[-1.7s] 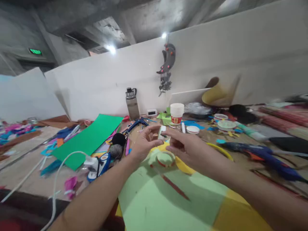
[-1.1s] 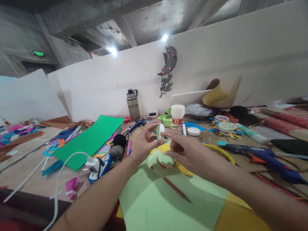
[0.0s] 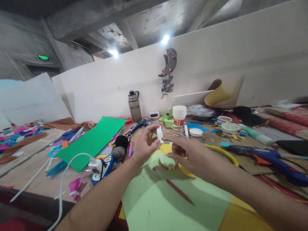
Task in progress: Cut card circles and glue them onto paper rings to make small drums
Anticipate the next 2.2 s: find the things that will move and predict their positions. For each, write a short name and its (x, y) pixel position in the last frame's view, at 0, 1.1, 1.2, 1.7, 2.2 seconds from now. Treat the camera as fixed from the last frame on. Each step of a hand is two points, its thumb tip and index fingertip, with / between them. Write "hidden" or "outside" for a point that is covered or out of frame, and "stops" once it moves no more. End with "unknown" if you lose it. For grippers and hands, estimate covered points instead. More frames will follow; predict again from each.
small pale green paper drum: (160, 134) (164, 137) (164, 138) (161, 141) (160, 147)
left hand: (161, 139)/(160, 126) (158, 131)/(165, 127) (159, 131)/(166, 127) (160, 140)/(160, 135) (157, 144)/(157, 142)
right hand: (168, 152)/(161, 142) (171, 144)/(166, 129) (172, 144)/(167, 130) (175, 145)/(172, 135) unknown

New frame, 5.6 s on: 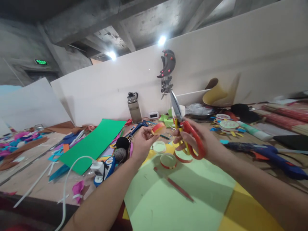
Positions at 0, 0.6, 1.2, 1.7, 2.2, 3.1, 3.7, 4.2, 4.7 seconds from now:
red and yellow handled scissors: (183, 127) (181, 135) (185, 135) (182, 148) (180, 148) (180, 148) (180, 148) (178, 148) (176, 147)
small red paper drum with yellow top: (158, 129) (170, 139) (154, 130) (147, 128) stops
left hand: (161, 135)/(152, 131) (175, 150)/(164, 143) (152, 131)/(153, 124) (143, 129)/(147, 121) (144, 131)/(148, 123) stops
right hand: (176, 133)/(174, 123) (171, 141)/(171, 127) (176, 141)/(174, 132) (173, 150)/(180, 155) (172, 151)/(182, 159) (172, 153)/(180, 159) (172, 154)/(183, 159) (171, 152)/(178, 158) (169, 146)/(182, 160)

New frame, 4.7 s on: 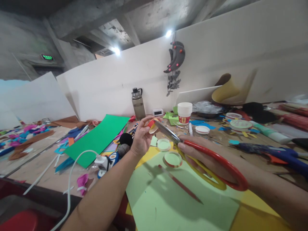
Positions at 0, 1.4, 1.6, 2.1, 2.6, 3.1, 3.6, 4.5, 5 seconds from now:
right hand: (176, 143)/(189, 158) (171, 152)/(188, 163) (173, 153)/(193, 165) (173, 152)/(195, 166) (174, 152)/(197, 166) (174, 151)/(190, 161) (174, 152)/(187, 158) stops

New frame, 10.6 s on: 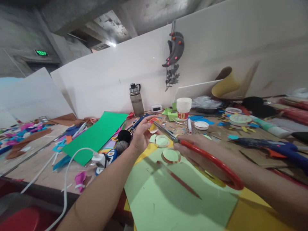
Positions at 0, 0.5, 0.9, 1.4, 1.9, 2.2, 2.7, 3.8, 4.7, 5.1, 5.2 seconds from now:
red and yellow handled scissors: (183, 144) (184, 145) (183, 145) (183, 145) (181, 148) (182, 149) (188, 131) (185, 133) stops
left hand: (152, 122)/(157, 117) (153, 123)/(157, 117) (152, 123)/(157, 117) (153, 123)/(157, 117) (152, 123)/(154, 116) (149, 120)/(152, 114) (145, 115)/(155, 118) (146, 115)/(154, 119) stops

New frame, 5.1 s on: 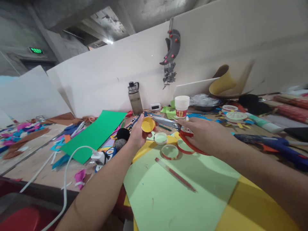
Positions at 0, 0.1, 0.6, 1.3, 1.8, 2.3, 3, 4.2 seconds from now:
red and yellow handled scissors: (183, 130) (183, 130) (183, 131) (183, 131) (183, 131) (187, 123) (183, 126) (193, 119)
small red paper drum with yellow top: (148, 125) (148, 125) (149, 127) (149, 127) (150, 128) (152, 123) (162, 125) (159, 124)
left hand: (145, 113)/(153, 120) (146, 113)/(153, 120) (148, 114)/(153, 122) (148, 115)/(155, 121) (148, 115)/(156, 121) (148, 115)/(154, 113) (153, 115)/(162, 113) (157, 127)/(153, 123)
right hand: (183, 132)/(176, 122) (184, 132)/(177, 122) (186, 132)/(176, 122) (193, 132)/(176, 123) (190, 132)/(176, 123) (183, 126)/(178, 117) (170, 128)/(171, 117) (180, 121)/(181, 116)

